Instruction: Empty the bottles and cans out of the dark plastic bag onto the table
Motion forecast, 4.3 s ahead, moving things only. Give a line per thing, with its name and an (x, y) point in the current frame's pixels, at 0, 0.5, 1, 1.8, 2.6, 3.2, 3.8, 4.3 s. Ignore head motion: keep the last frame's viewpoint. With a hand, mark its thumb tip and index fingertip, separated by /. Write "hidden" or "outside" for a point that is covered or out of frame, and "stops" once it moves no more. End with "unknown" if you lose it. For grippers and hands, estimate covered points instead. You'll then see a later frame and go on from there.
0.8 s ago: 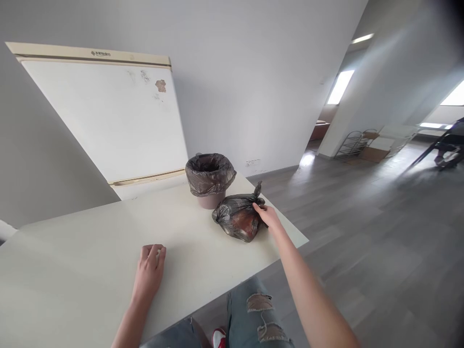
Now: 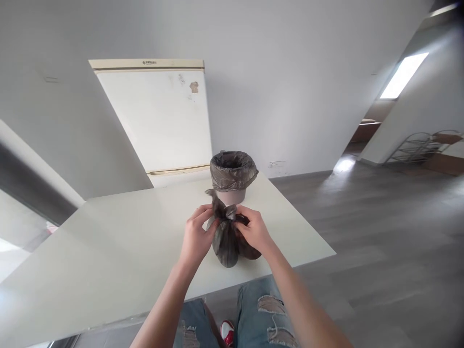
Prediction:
dark plastic bag: (232, 237) (216, 226) (197, 223) (195, 239) (190, 249) (195, 256) (201, 254) (187, 258)
clear bottle with teal cap: hidden hidden hidden hidden (166, 231) (166, 231) (165, 246) (107, 237)
left hand: (216, 217)/(221, 212) (176, 211)/(179, 209) (146, 212)/(148, 210) (131, 229)/(130, 229) (145, 265)/(153, 257) (167, 276)/(171, 272) (146, 268)/(148, 255) (122, 249)/(102, 240)
right hand: (236, 221)/(231, 215) (241, 203)/(236, 202) (233, 192)/(230, 188) (234, 199)/(233, 191) (190, 221)/(191, 225) (194, 249)/(200, 255) (177, 249)/(166, 235) (162, 233)/(162, 221)

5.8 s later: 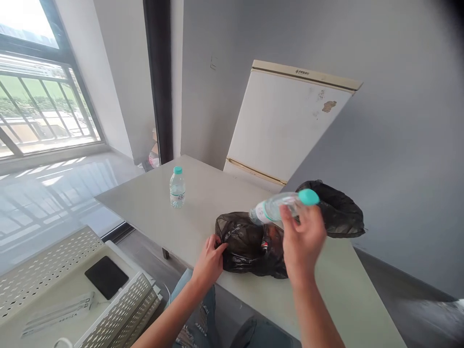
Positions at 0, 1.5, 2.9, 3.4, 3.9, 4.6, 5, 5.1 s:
dark plastic bag: (250, 246) (264, 248) (306, 302) (306, 302) (306, 302) (306, 302) (306, 302) (316, 311)
clear bottle with teal cap: (281, 207) (179, 186) stops
orange soda can: hidden hidden (253, 230) (200, 209) (200, 209) (205, 207) stops
orange soda can: hidden hidden (330, 275) (347, 261) (370, 244) (214, 192) stops
left hand: (217, 253)/(230, 247) (272, 253)/(275, 246) (256, 241)/(246, 229) (205, 216)/(197, 206) (206, 217)/(197, 207) (206, 239)/(204, 233) (274, 340)/(266, 278) (272, 345)/(278, 290)
right hand: (278, 206)/(285, 199) (299, 273)/(290, 266) (322, 275)/(332, 280) unknown

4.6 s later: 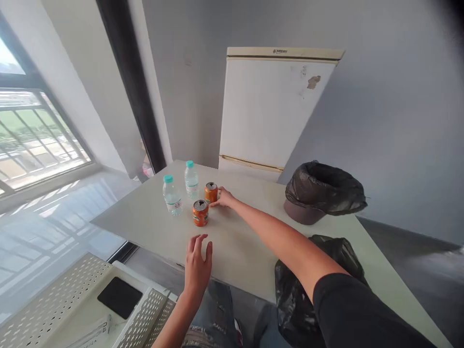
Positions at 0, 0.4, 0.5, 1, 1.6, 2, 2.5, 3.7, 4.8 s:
dark plastic bag: (308, 290) (308, 290) (330, 296) (346, 239) (299, 253) (269, 234) (275, 246) (347, 290) (403, 278)
left hand: (210, 243)/(207, 237) (293, 332)/(276, 271) (292, 337)/(289, 281) (261, 196)/(262, 180) (240, 256)/(251, 243) (258, 237)/(257, 221) (259, 226)/(262, 210) (322, 282)/(319, 278) (327, 272)/(330, 264)
right hand: (211, 199)/(214, 195) (335, 241)/(313, 226) (363, 268)/(330, 233) (399, 216)/(383, 213) (355, 292)/(332, 271) (292, 238)/(289, 219) (279, 223)/(277, 209) (404, 248)/(389, 243) outside

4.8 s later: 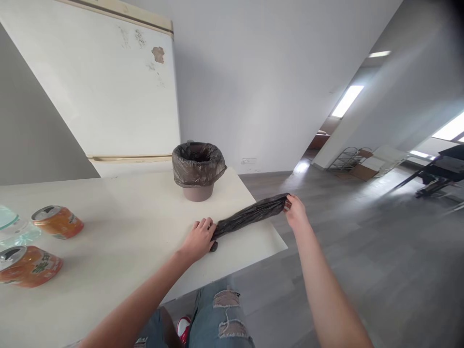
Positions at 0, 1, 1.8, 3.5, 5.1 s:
dark plastic bag: (246, 217) (231, 226) (234, 227) (238, 220) (238, 220)
left hand: (213, 239)/(215, 231) (208, 241)/(215, 231) (225, 216)/(235, 215) unknown
right hand: (286, 195)/(284, 198) (236, 230)/(230, 230) (245, 239)/(231, 235) unknown

